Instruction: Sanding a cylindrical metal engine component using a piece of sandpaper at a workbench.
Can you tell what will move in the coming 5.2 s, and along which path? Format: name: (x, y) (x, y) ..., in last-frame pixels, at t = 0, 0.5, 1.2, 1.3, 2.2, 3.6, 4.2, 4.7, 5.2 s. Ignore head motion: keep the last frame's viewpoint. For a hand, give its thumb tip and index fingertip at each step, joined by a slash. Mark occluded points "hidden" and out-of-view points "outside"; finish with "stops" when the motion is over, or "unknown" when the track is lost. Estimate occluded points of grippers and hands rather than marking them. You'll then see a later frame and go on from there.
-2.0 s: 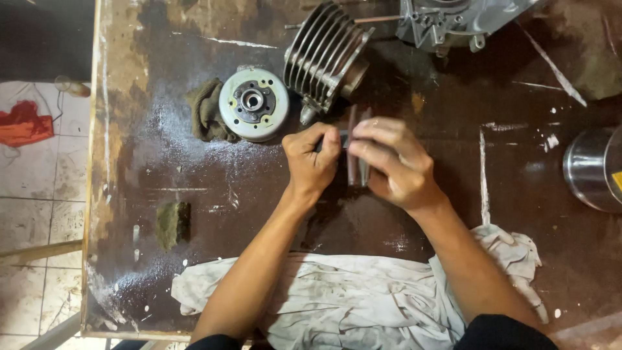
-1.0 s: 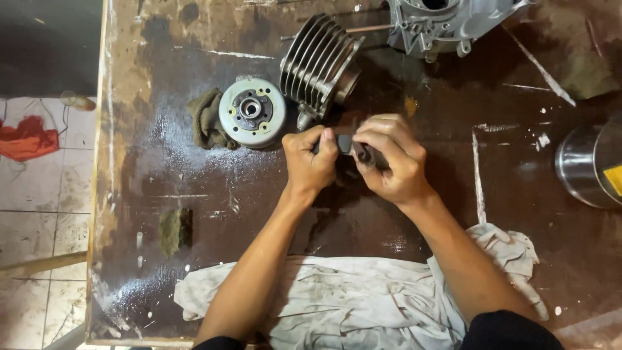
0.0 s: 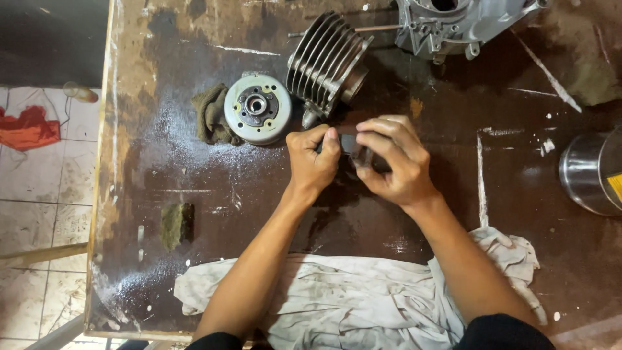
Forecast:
folded brown sandpaper: (363, 154) (366, 152) (362, 164) (364, 159) (355, 170) (362, 164) (350, 163) (357, 165) (361, 157)
right hand: (353, 162)/(362, 136) (357, 157)/(363, 138) (352, 179)/(353, 163) (354, 165)/(360, 146) (349, 179)/(348, 170) (357, 162)/(357, 150) (356, 157)/(353, 144) (364, 157)/(359, 145) (364, 157)/(360, 141)

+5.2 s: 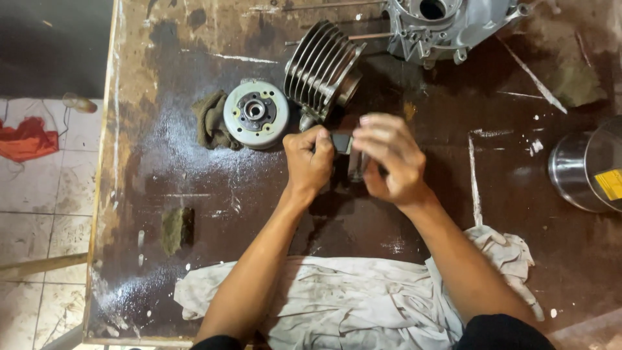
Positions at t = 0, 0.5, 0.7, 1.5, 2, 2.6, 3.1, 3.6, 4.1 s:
folded brown sandpaper: (357, 157) (358, 157) (353, 171) (360, 150) (358, 151) (352, 165) (360, 158) (357, 158) (358, 151)
right hand: (359, 158)/(356, 143) (361, 155)/(358, 141) (360, 166)/(356, 155) (359, 144)/(360, 137) (365, 145)/(358, 138) (354, 164)/(355, 153) (349, 156)/(357, 146) (350, 159)/(355, 141) (348, 153)/(357, 133)

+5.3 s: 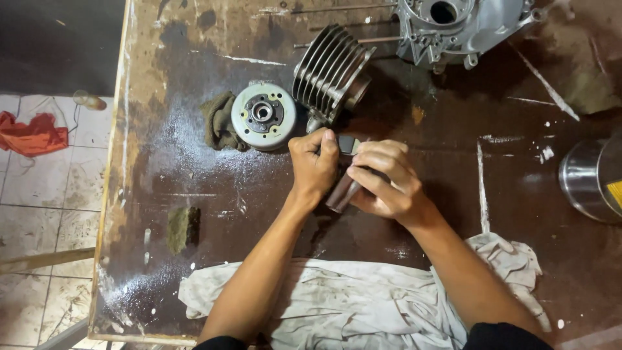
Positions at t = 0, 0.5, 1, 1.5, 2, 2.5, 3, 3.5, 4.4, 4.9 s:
folded brown sandpaper: (350, 183) (389, 158) (361, 156) (355, 167) (356, 168) (359, 164) (372, 144) (366, 169) (363, 160) (359, 160)
right hand: (348, 181)/(352, 169) (377, 144)/(389, 142) (359, 158)/(365, 141) (355, 166)/(358, 154) (358, 166)/(361, 150) (353, 171)/(363, 149) (361, 158)/(374, 149) (361, 167)/(363, 158) (360, 164)/(365, 145) (359, 161)/(362, 143)

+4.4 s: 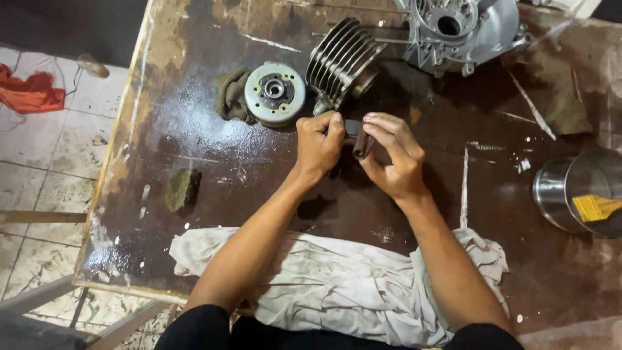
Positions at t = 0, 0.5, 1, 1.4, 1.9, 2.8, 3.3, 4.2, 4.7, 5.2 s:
right hand: (360, 147)/(368, 127) (360, 144)/(366, 125) (355, 149)/(364, 143) (357, 144)/(364, 133) (362, 146)/(361, 136) (355, 146)/(358, 137) (350, 156)/(360, 145) (363, 142)/(367, 130) (359, 135)/(366, 131) (358, 142)/(366, 132)

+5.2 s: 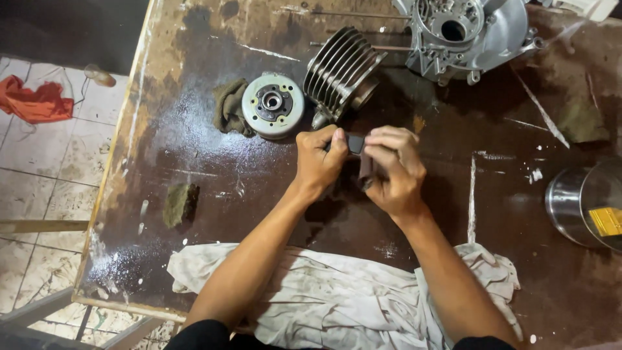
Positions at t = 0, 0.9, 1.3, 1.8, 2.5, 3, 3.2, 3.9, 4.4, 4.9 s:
curved dark grey metal brake shoe: (349, 143) (348, 139) (348, 140) (348, 138) (346, 136) (347, 139) (349, 140) (348, 139) (345, 157) (349, 148)
folded brown sandpaper: (367, 166) (356, 172) (359, 169) (381, 144) (361, 169) (360, 167) (362, 166) (357, 166) (367, 171) (382, 159)
left hand: (343, 130)/(337, 147) (342, 127)/(333, 146) (341, 127)/(333, 147) (339, 123)/(336, 144) (338, 123)/(333, 143) (341, 125)/(338, 142) (342, 125)/(335, 142) (342, 126)/(334, 143) (352, 147)/(343, 150) (364, 148)/(354, 136)
right hand: (359, 157)/(368, 148) (352, 165)/(370, 152) (355, 159)/(368, 148) (372, 145)/(380, 136) (355, 163)/(362, 154) (359, 156)/(368, 145) (357, 160)/(370, 145) (377, 166)/(374, 144) (380, 155)/(370, 148) (388, 147)/(377, 141)

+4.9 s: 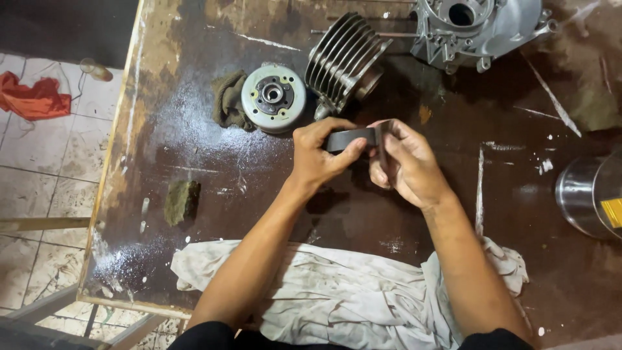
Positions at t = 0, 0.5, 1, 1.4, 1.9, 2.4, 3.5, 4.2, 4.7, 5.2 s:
folded brown sandpaper: (382, 150) (374, 144) (378, 143) (379, 143) (403, 134) (383, 151) (382, 160) (389, 153) (374, 167) (378, 158)
left hand: (363, 139)/(352, 126) (358, 139)/(344, 138) (360, 140)/(344, 141) (361, 140)/(345, 141) (354, 130)/(340, 133) (354, 127)/(341, 132) (358, 134)/(342, 133) (351, 128)/(341, 134) (356, 131)/(341, 136) (360, 134)/(345, 136)
right hand: (389, 137)/(377, 131) (376, 139)/(365, 141) (381, 127)/(376, 141) (380, 127)/(381, 143) (414, 109)/(396, 116) (379, 132)/(391, 142) (390, 126)/(366, 137) (384, 130)/(386, 141) (376, 137)/(362, 110) (383, 128)/(372, 146)

